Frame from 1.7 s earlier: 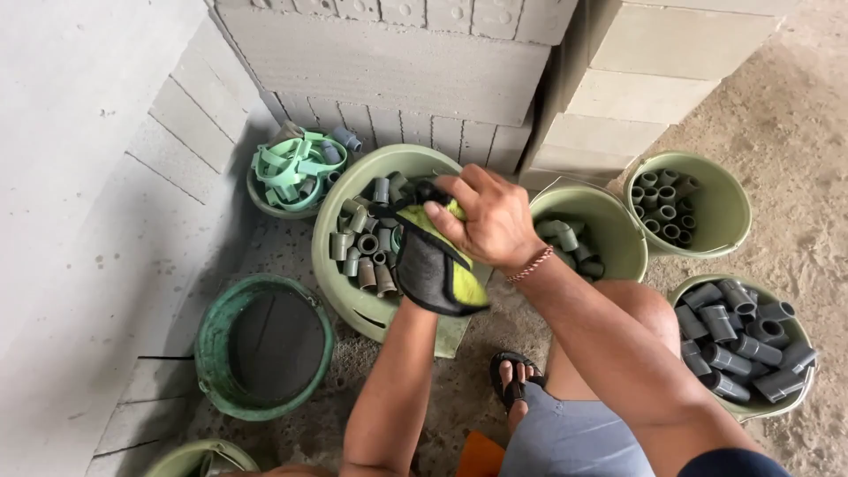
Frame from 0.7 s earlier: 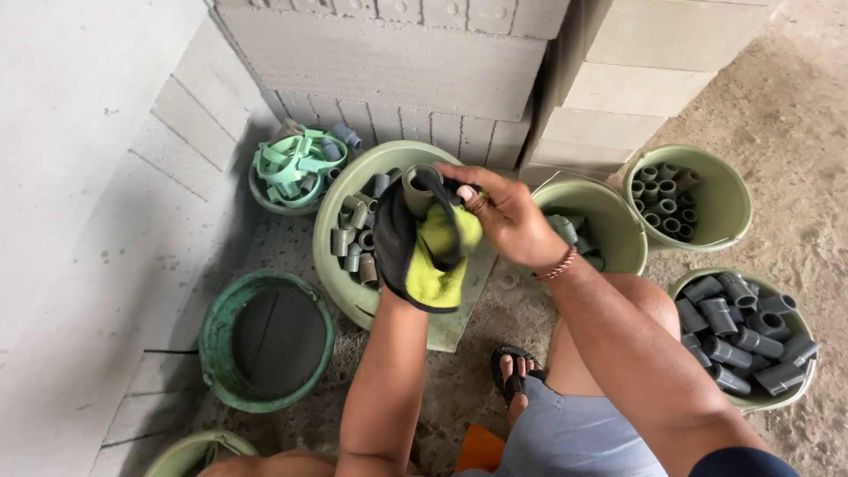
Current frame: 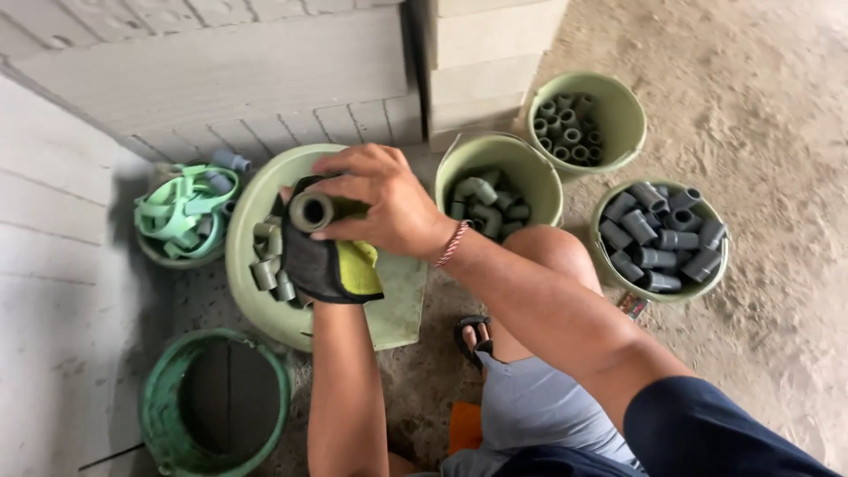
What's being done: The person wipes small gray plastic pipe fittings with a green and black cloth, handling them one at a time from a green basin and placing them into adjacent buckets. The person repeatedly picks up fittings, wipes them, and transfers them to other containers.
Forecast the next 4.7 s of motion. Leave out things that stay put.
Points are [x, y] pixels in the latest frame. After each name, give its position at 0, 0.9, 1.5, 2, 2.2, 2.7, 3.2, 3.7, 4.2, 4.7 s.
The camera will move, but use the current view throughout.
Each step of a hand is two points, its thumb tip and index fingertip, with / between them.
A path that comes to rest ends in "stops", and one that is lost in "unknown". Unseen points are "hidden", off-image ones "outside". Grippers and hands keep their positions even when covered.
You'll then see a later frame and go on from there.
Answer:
green and black cloth: [329, 260] [357, 227] [356, 226] [356, 234] [301, 189] [342, 198] [340, 179] [295, 226] [330, 256] [332, 239]
gray-green tee pipe fitting: [321, 211] [602, 116] [599, 137] stops
left hand: [345, 210]/[324, 182] [376, 214]/[339, 177] [383, 219]/[343, 182] [336, 190]/[330, 192] [344, 177]/[343, 163] [280, 262]/[258, 249] [275, 240]/[272, 239] [284, 209]/[289, 215] [291, 224]/[277, 205] [291, 225]/[290, 217]
right hand: [314, 236]/[313, 189] [598, 117]/[613, 112] [606, 77]/[620, 65] [346, 191]/[370, 212] [292, 160]/[274, 199] [316, 164]/[333, 177] [328, 196]/[357, 198] [295, 231]/[260, 177] [299, 188]/[305, 204] [307, 180]/[305, 202]

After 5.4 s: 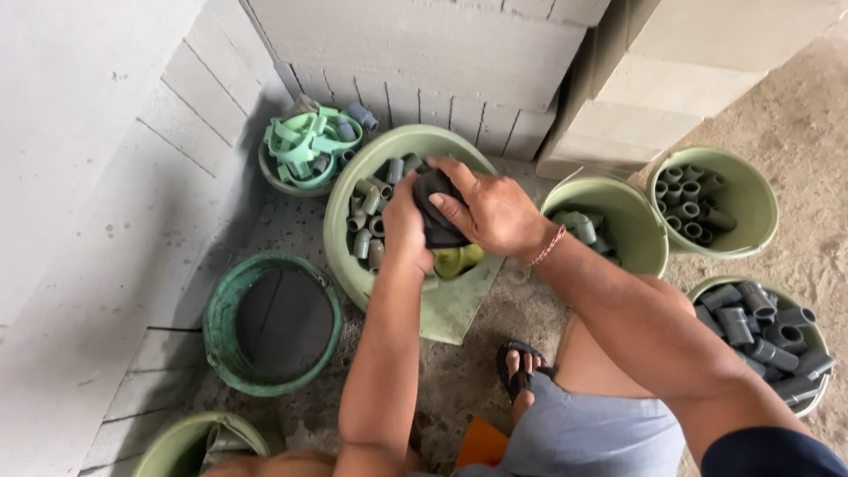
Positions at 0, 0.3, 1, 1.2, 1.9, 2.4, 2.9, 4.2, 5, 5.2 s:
green and black cloth: [443, 219] [442, 213] [442, 245] [446, 219] [445, 231] [448, 233] [466, 239] [517, 242] [508, 157] [511, 156]
gray-green tee pipe fitting: hidden hidden hidden hidden hidden [423, 205] [441, 192] [714, 225] stops
left hand: [414, 183]/[431, 187] [400, 179]/[423, 182] [414, 202]/[400, 185] [413, 175]/[425, 191] [414, 194]/[414, 170] [421, 183]/[431, 177] [438, 152]/[446, 158] [511, 188]/[510, 210] [386, 241]/[380, 226] [383, 223]/[371, 213]
right hand: [436, 199]/[435, 169] [440, 193]/[446, 179] [424, 219]/[424, 179] [436, 201]/[449, 164] [442, 175]/[444, 187] [450, 186]/[450, 176] [466, 209]/[475, 164] [535, 256]/[528, 196] [529, 164]/[514, 138] [511, 168]/[509, 139]

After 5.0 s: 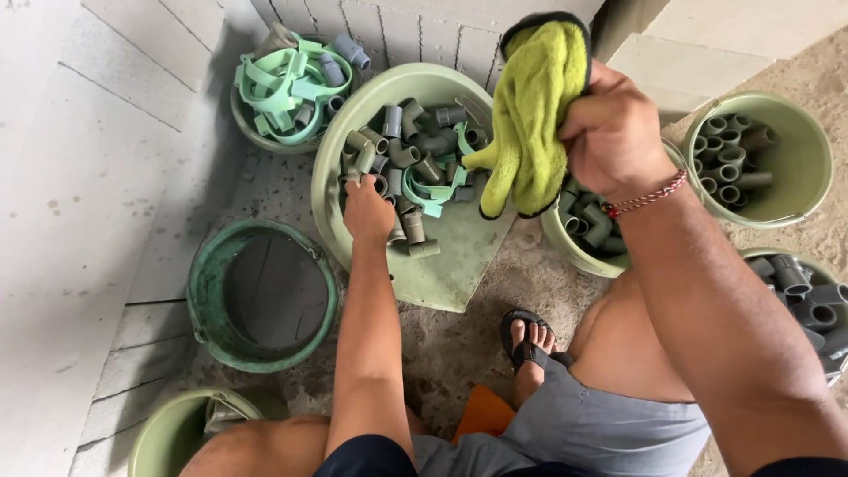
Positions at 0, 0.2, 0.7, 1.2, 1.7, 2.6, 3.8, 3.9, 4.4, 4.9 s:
green and black cloth: [533, 117] [536, 114] [539, 125] [509, 110] [498, 131] [469, 188] [480, 212] [481, 197] [449, 220] [423, 206]
gray-green elbow pipe fitting: [362, 159] [362, 159] [362, 147] [474, 166] hidden hidden hidden hidden [475, 175] [438, 152]
left hand: [380, 198]/[373, 180] [377, 178]/[363, 165] [375, 163]/[358, 157] [505, 142]/[492, 138] [455, 188]/[470, 155] [441, 135]/[451, 146] [503, 210]/[466, 153] [486, 172]/[464, 157] [411, 161]/[410, 141] [372, 151]/[396, 144]
right hand: [560, 125]/[544, 91] [534, 129]/[536, 91] [536, 115]/[542, 78] [489, 99]/[507, 68] [497, 123]/[499, 112] [470, 152]/[467, 99] [486, 125]/[484, 167] [486, 122]/[480, 163] [479, 129]/[482, 125] [448, 161]/[461, 164]

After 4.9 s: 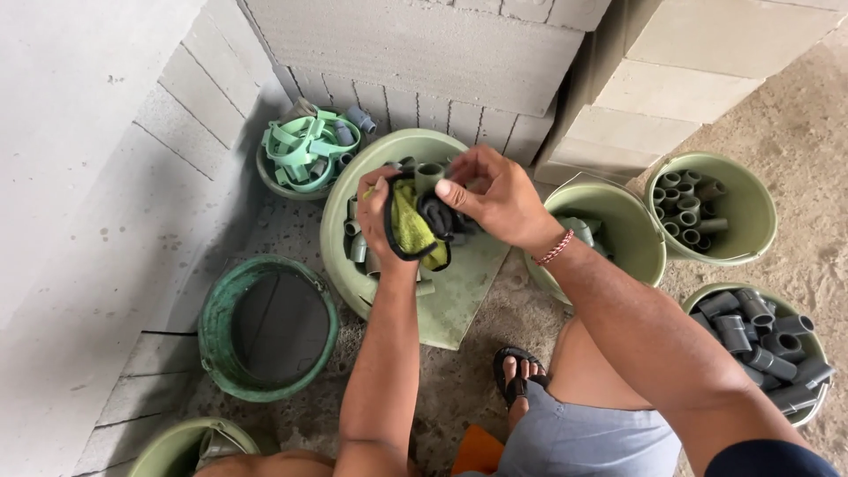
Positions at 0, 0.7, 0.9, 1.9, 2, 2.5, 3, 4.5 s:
green and black cloth: [417, 223] [456, 213] [460, 210] [489, 167] [484, 161] [577, 145] [575, 135] [494, 249]
gray-green elbow pipe fitting: [429, 180] [585, 209] [573, 222] [573, 222] [573, 222] hidden hidden hidden
left hand: [378, 178]/[397, 174] [439, 169]/[428, 204] [443, 168]/[437, 199] [409, 264]/[408, 261] [408, 260]/[407, 256] [401, 258]/[397, 255] [386, 216]/[378, 215] [454, 210]/[459, 178]
right hand: [437, 186]/[449, 191] [572, 193]/[608, 195] [563, 192]/[612, 185] [508, 146]/[504, 128] [515, 131]/[517, 114] [569, 101]/[541, 95] [565, 131]/[550, 103] [453, 233]/[453, 197]

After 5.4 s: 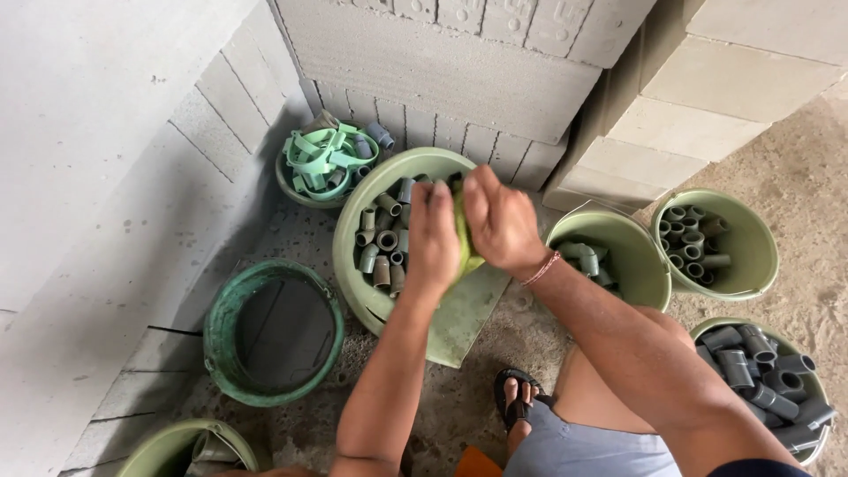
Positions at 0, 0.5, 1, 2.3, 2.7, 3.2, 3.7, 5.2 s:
green and black cloth: [461, 232] [468, 254] [468, 241] [479, 198] [455, 223] [481, 237] [429, 216] [789, 281]
blue-gray pipe fitting: hidden hidden hidden hidden hidden hidden [437, 204] [822, 392]
left hand: [445, 188]/[450, 189] [458, 193]/[449, 189] [455, 202]/[447, 187] [436, 196]/[450, 206] [447, 196]/[454, 215] [451, 195]/[462, 208] [405, 183]/[424, 190] [797, 282]/[774, 292]
right hand: [465, 196]/[461, 193] [477, 180]/[461, 187] [461, 182]/[453, 185] [533, 135]/[513, 112] [484, 231]/[457, 217] [473, 198]/[476, 173] [464, 228]/[467, 208] [809, 392]/[833, 389]

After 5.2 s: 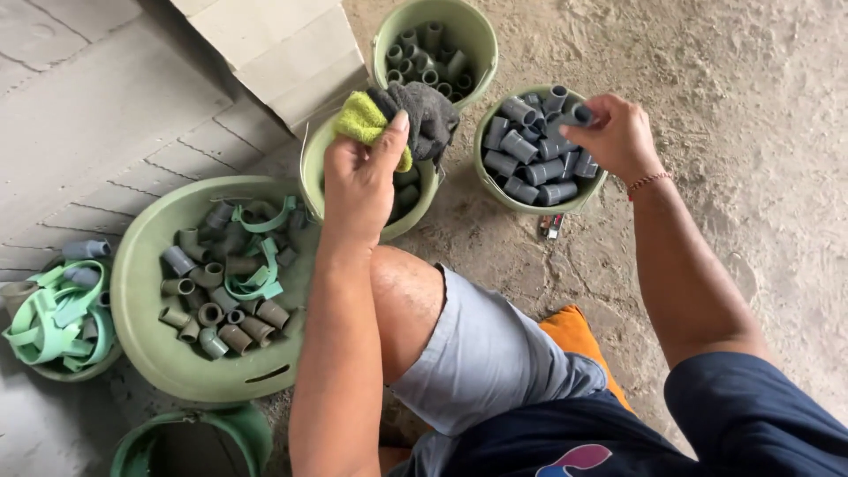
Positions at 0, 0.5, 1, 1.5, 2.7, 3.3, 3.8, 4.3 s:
green and black cloth: [400, 122] [411, 135] [286, 207] [110, 316] [133, 217] [127, 317] [142, 266] [148, 250]
blue-gray pipe fitting: [570, 123] [588, 122] hidden hidden hidden hidden hidden hidden
left hand: [401, 120]/[404, 138] [427, 139]/[420, 173] [246, 163]/[253, 144] [43, 311]/[24, 325] [217, 329]/[211, 342] [113, 308]/[134, 300] [129, 268]/[79, 246] [92, 256]/[71, 258]
right hand: [563, 132]/[577, 111] [574, 126]/[588, 120] [241, 155]/[257, 173] [43, 279]/[50, 286] [96, 172]/[97, 163] [118, 339]/[48, 299] [148, 293]/[100, 249] [145, 247]/[110, 198]

